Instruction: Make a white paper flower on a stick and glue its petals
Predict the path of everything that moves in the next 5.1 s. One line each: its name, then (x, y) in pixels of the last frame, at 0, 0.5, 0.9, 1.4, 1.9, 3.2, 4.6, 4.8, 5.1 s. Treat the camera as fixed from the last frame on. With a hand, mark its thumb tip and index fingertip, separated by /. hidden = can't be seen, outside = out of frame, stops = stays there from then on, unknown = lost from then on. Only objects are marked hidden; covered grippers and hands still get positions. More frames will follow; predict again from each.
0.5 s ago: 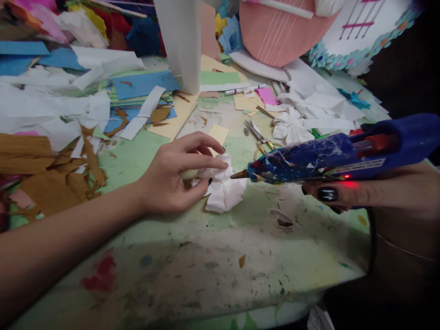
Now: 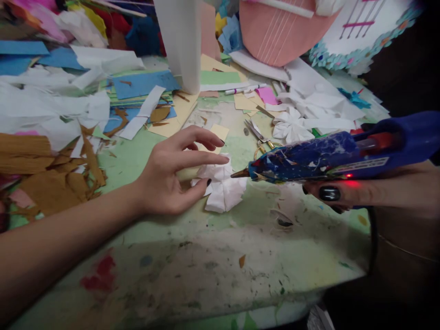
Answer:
blue hot glue gun: (338, 155) (338, 155) (337, 155) (322, 163) (309, 169) (284, 175) (327, 156) (312, 166) (293, 177)
left hand: (213, 177)/(233, 170) (214, 181)/(231, 172) (212, 181)/(235, 172) (213, 182)/(230, 177) (213, 182)/(236, 173) (211, 178)/(233, 173) (217, 186)/(199, 191) (200, 180)/(178, 199) (204, 171)/(196, 180)

